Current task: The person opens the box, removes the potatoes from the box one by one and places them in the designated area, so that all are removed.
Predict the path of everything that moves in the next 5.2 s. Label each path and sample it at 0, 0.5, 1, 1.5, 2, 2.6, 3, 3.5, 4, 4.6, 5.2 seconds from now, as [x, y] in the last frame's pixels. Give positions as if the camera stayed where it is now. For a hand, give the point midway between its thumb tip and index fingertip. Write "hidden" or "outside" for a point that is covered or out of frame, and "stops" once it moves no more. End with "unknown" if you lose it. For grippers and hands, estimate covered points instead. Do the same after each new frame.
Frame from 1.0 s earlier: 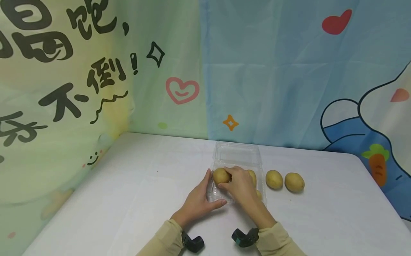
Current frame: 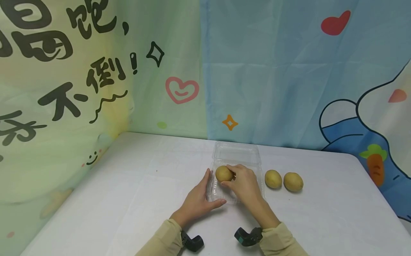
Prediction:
large oval potato: [223, 174] [226, 174] [229, 173] [233, 171] [237, 169] [244, 166] [249, 164] [258, 161] [268, 158] [285, 156] [301, 159]
right hand: [229, 174] [231, 173] [234, 172] [238, 171] [242, 169] [249, 165] [254, 163] [263, 160] [273, 158] [290, 156] [305, 159]

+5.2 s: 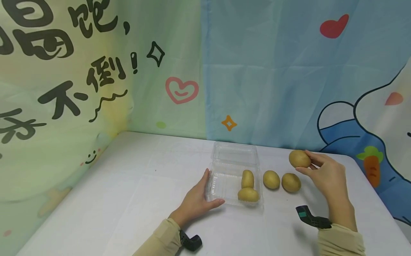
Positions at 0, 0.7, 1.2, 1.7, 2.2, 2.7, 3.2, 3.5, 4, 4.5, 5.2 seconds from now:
large oval potato: [299, 159] [308, 165] [312, 175] [310, 180] stops
right hand: [303, 160] [311, 165] [314, 174] [313, 179] [313, 182] [313, 181] [315, 178] [315, 176] [312, 171] [289, 164] [261, 174]

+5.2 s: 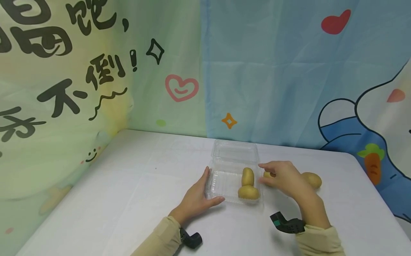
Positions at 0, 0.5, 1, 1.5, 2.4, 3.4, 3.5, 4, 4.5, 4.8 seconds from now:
oblong yellow potato: [249, 193] [249, 193] [248, 193] [248, 193] [234, 189] [230, 187] stops
right hand: [261, 172] [254, 184] [254, 190] [256, 193] [238, 186] [233, 185] stops

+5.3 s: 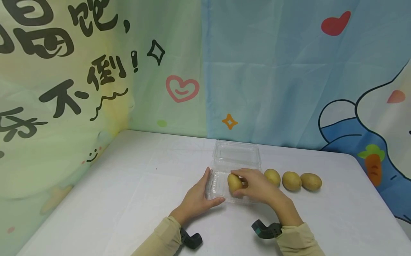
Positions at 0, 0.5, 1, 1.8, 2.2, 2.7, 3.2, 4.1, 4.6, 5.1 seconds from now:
oblong yellow potato: [235, 183] [241, 180] [247, 177] [257, 175] [261, 174] [265, 173] [268, 173] [274, 183] [276, 188] [280, 195]
right hand: [236, 181] [242, 178] [249, 175] [259, 173] [262, 172] [266, 171] [268, 172] [273, 181] [276, 186] [282, 193]

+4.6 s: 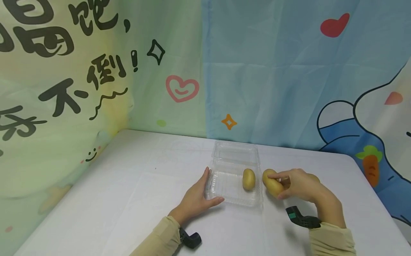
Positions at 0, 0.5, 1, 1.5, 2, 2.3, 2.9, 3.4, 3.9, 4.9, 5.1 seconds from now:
oblong yellow potato: [275, 188] [279, 195] [279, 196] [277, 195] [277, 194] [276, 192] [277, 193] [282, 192] stops
right hand: [275, 186] [281, 193] [281, 194] [281, 192] [284, 192] [284, 190] [286, 189] [279, 177] [260, 166] [249, 180] [246, 182]

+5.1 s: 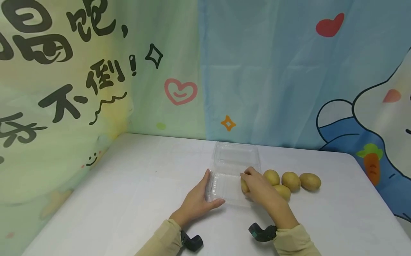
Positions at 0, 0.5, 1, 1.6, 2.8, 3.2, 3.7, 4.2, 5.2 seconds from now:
oblong yellow potato: [245, 184] [243, 186] [243, 186] [240, 186] [235, 188] [235, 188] [235, 186] [240, 183] [270, 184]
right hand: [247, 183] [245, 183] [244, 185] [241, 184] [236, 185] [236, 185] [236, 184] [241, 181] [272, 181]

